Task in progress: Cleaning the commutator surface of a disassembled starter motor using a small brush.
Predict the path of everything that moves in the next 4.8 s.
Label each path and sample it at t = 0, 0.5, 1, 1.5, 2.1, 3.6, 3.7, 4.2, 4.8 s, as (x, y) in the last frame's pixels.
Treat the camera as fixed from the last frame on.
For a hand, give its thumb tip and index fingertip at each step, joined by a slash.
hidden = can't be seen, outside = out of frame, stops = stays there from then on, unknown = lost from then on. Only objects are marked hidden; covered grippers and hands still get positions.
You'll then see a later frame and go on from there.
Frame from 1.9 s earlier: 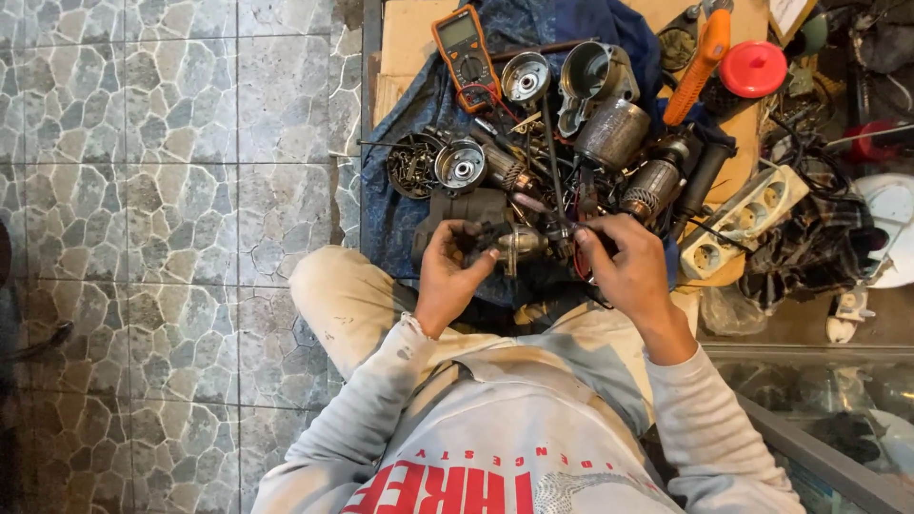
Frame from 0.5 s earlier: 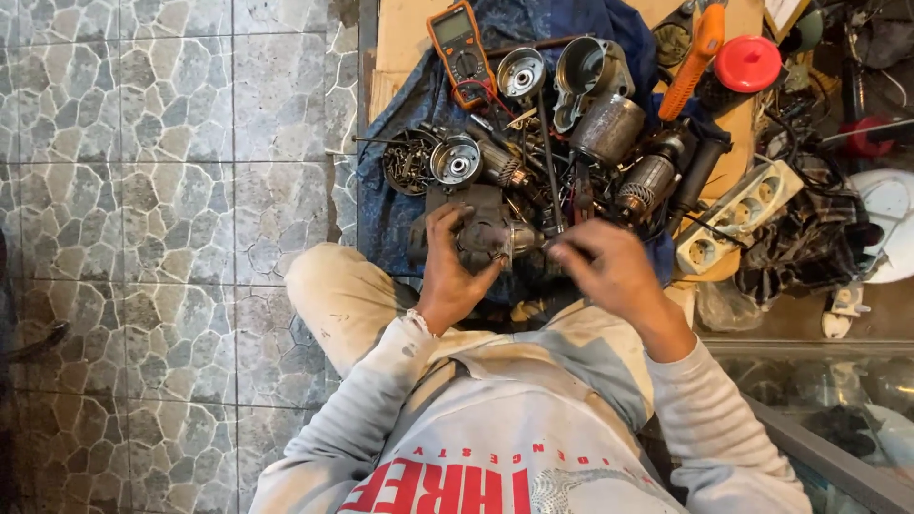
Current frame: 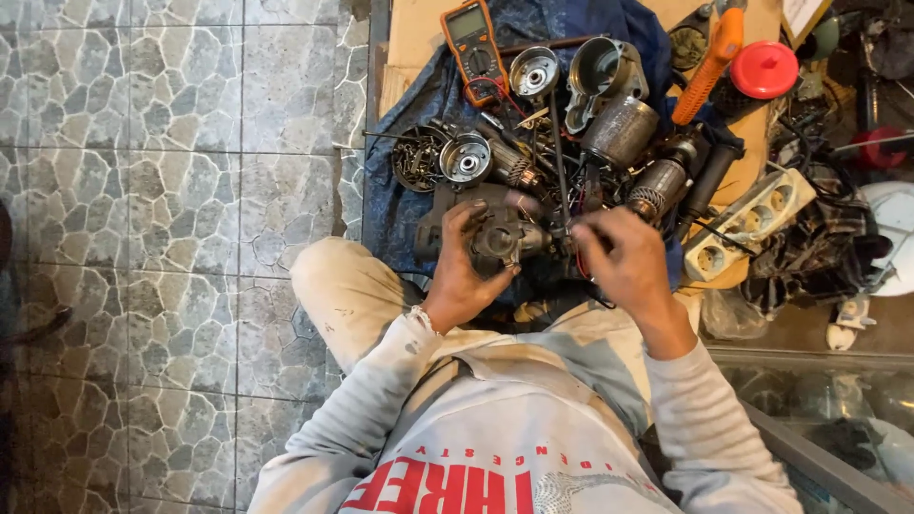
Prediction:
small purple brush: (563, 223) (558, 221) (557, 233) (557, 224) (566, 220) (561, 221) (550, 236) (548, 228) (572, 204)
left hand: (518, 263)/(484, 205) (514, 274)/(483, 204) (515, 263)/(479, 191) (517, 266)/(483, 194) (516, 267)/(483, 196) (512, 256)/(474, 199) (511, 252)/(472, 202) (478, 218)/(478, 231) (474, 218)/(468, 233)
right hand: (576, 231)/(579, 225) (577, 226)/(582, 217) (576, 235)/(582, 230) (575, 234)/(579, 229) (587, 235)/(592, 228) (583, 237)/(588, 232) (564, 248)/(565, 243) (571, 238)/(571, 233) (592, 221)/(596, 214)

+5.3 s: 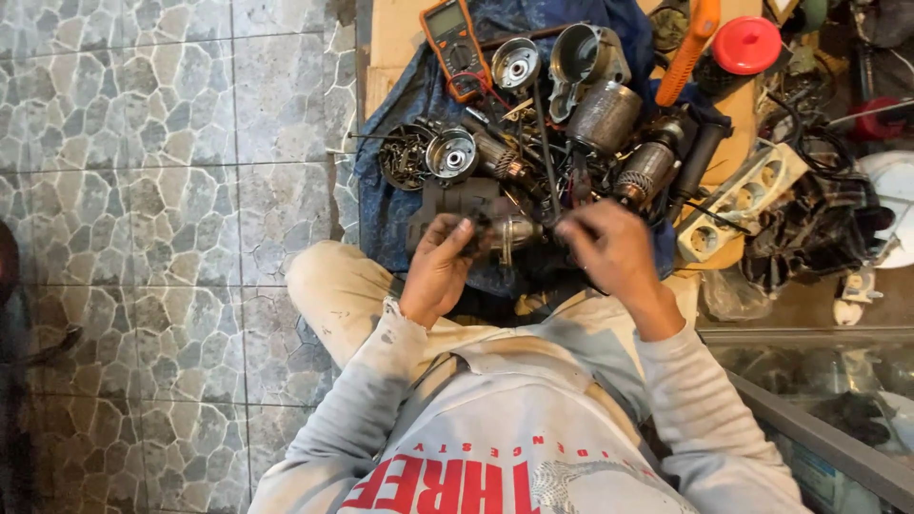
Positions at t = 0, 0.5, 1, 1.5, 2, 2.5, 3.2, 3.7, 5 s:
small purple brush: (548, 226) (561, 209) (607, 164) (591, 164) (581, 169) (580, 171) (578, 173) (578, 180) (556, 213)
round carbon brush holder plate: (474, 236) (471, 224) (478, 225) (473, 219) (467, 216) (511, 194) (498, 224) (495, 229) (493, 220)
cylindrical steel motor casing: (604, 117) (604, 117) (604, 117) (604, 117) (604, 117) (604, 117) (595, 103) stops
cast aluminium starter housing: (584, 63) (584, 63) (584, 63) (584, 63) (584, 63) (584, 63) (577, 54) (575, 46) (575, 46)
left hand: (465, 224)/(462, 227) (463, 225)/(459, 212) (495, 238)/(474, 210) (484, 241)/(468, 196) (479, 226)/(454, 195) (518, 218)/(514, 166) (513, 237)/(502, 193) (508, 242)/(499, 204) (488, 233)/(483, 193)
right hand: (563, 228)/(567, 222) (579, 222)/(582, 215) (620, 194)/(635, 174) (619, 187)/(620, 169) (610, 178)/(611, 164) (611, 175)/(609, 163) (606, 181)/(611, 151) (612, 186)/(617, 146) (571, 225)/(566, 225)

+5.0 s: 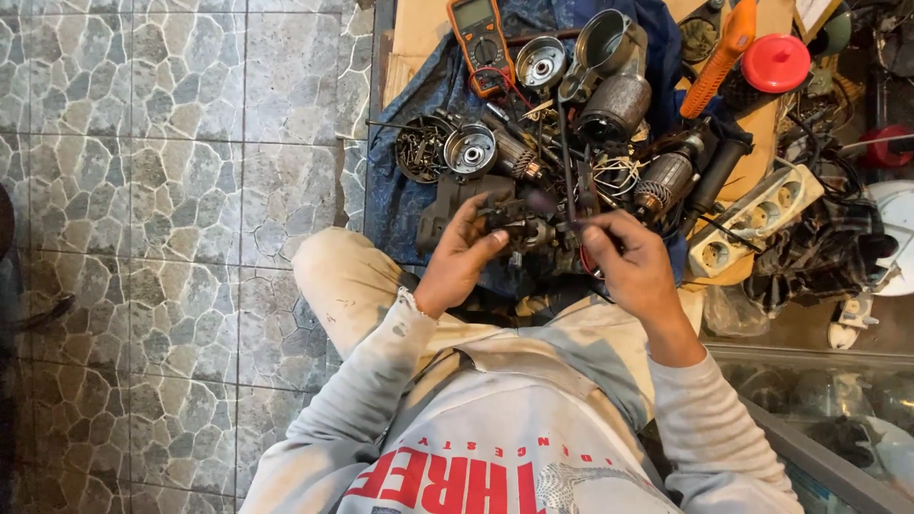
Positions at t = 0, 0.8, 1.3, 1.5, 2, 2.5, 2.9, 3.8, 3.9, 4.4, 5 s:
small purple brush: (571, 218) (560, 229) (583, 202) (565, 225) (559, 226) (578, 216) (586, 213) (591, 202) (591, 200) (599, 216) (560, 204)
round carbon brush holder plate: (507, 221) (499, 225) (499, 230) (499, 226) (486, 223) (486, 217) (483, 209) (488, 206) (501, 206) (529, 243) (520, 245)
left hand: (501, 234)/(498, 193) (489, 241)/(496, 210) (485, 237)/(495, 206) (487, 237)/(496, 209) (477, 221)/(479, 199) (475, 214)/(476, 198) (473, 213)/(469, 191) (483, 217)/(475, 200) (494, 221)/(487, 200) (509, 251)/(500, 231) (511, 243)/(510, 226)
right hand: (586, 232)/(579, 232) (572, 236)/(576, 225) (601, 212)/(607, 203) (581, 229)/(585, 221) (575, 231)/(580, 222) (597, 224)/(600, 217) (606, 224)/(610, 217) (590, 228)/(587, 216) (553, 244)/(558, 221) (556, 249)/(561, 236) (574, 228)/(562, 217)

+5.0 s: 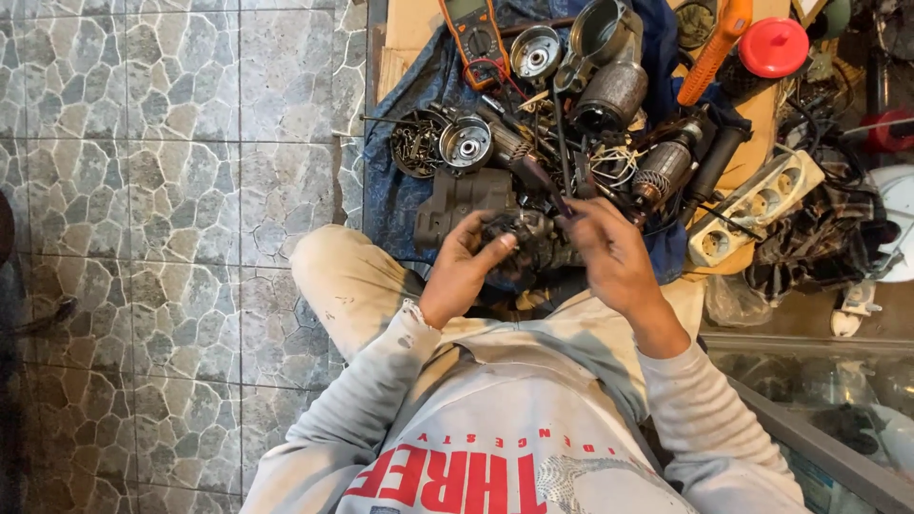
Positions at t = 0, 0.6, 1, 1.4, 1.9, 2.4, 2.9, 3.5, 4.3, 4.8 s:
small purple brush: (557, 197) (548, 217) (541, 223) (554, 221) (562, 204) (550, 223) (572, 198) (547, 234) (575, 214) (558, 233)
round carbon brush holder plate: (517, 240) (496, 234) (496, 236) (498, 235) (492, 232) (496, 235) (496, 237) (491, 232) (476, 224) (480, 224)
left hand: (508, 237)/(507, 220) (494, 224)/(488, 214) (493, 228)/(485, 223) (497, 229)/(491, 223) (494, 230)/(489, 220) (494, 231)/(489, 218) (495, 227)/(485, 217) (475, 215)/(471, 216) (459, 209)/(443, 202) (464, 216)/(461, 199)
right hand: (571, 222)/(560, 210) (568, 225)/(566, 214) (560, 233)/(559, 225) (569, 226)/(572, 215) (585, 215)/(580, 206) (569, 231)/(570, 222) (591, 214)/(592, 207) (565, 246)/(564, 238) (595, 229)/(595, 221) (573, 248)/(571, 237)

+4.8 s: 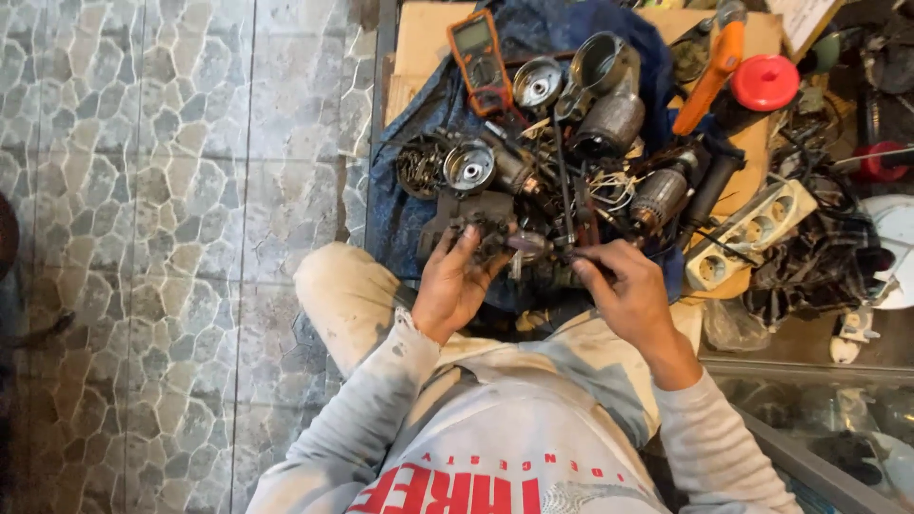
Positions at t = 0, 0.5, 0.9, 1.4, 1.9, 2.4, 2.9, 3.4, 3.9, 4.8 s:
small purple brush: (561, 250) (584, 231) (567, 251) (556, 254) (589, 226) (593, 233) (566, 250) (575, 221) (552, 254) (551, 256)
round carbon brush holder plate: (486, 240) (493, 235) (489, 242) (494, 260) (512, 249) (493, 257) (499, 260) (500, 252) (501, 260) (492, 256)
left hand: (470, 232)/(467, 215) (487, 234)/(490, 204) (489, 248)/(488, 213) (491, 261)/(500, 235) (491, 244)/(507, 219) (473, 237)/(489, 222) (482, 236)/(494, 222) (481, 237)/(486, 222) stops
right hand: (576, 265)/(574, 254) (604, 251)/(601, 242) (589, 260)/(589, 252) (581, 260)/(584, 252) (613, 242)/(616, 238) (613, 246)/(615, 239) (586, 255)/(591, 245) (597, 236)/(599, 227) (568, 259)/(571, 251) (571, 259)/(570, 251)

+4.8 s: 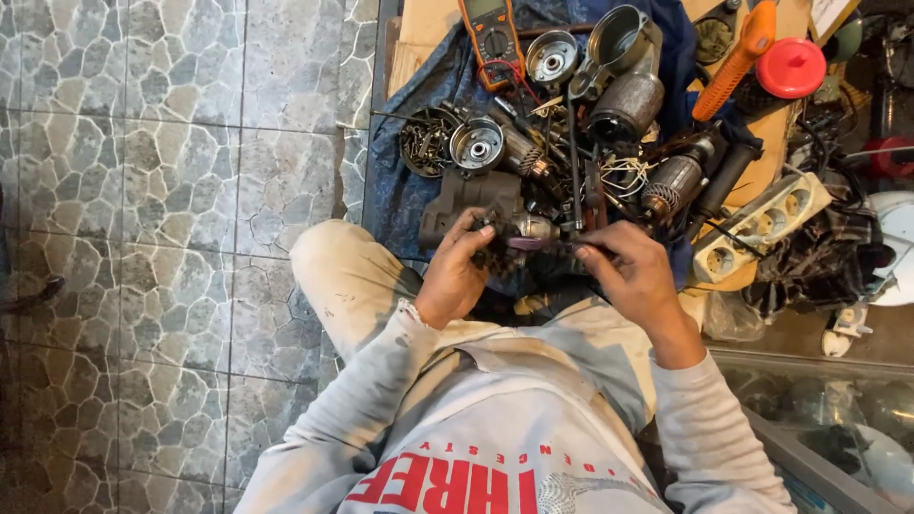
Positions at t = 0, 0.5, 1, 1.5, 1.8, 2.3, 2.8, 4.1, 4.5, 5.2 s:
small purple brush: (560, 244) (549, 244) (571, 228) (546, 241) (533, 258) (577, 217) (556, 250) (558, 227) (565, 238) (546, 239)
left hand: (490, 223)/(495, 212) (490, 223)/(503, 239) (481, 216)/(508, 210) (475, 224)/(494, 215) (480, 230)/(495, 210) (479, 225)/(494, 203) (473, 225)/(483, 212) (475, 218)/(502, 209) (479, 218)/(501, 214) (490, 248)/(482, 217)
right hand: (580, 247)/(579, 239) (567, 250)/(562, 245) (592, 239)/(592, 233) (564, 251)/(566, 246) (554, 260)/(556, 255) (598, 234)/(597, 230) (572, 257)/(580, 254) (573, 237)/(582, 234) (594, 241)/(596, 235) (563, 251)/(563, 248)

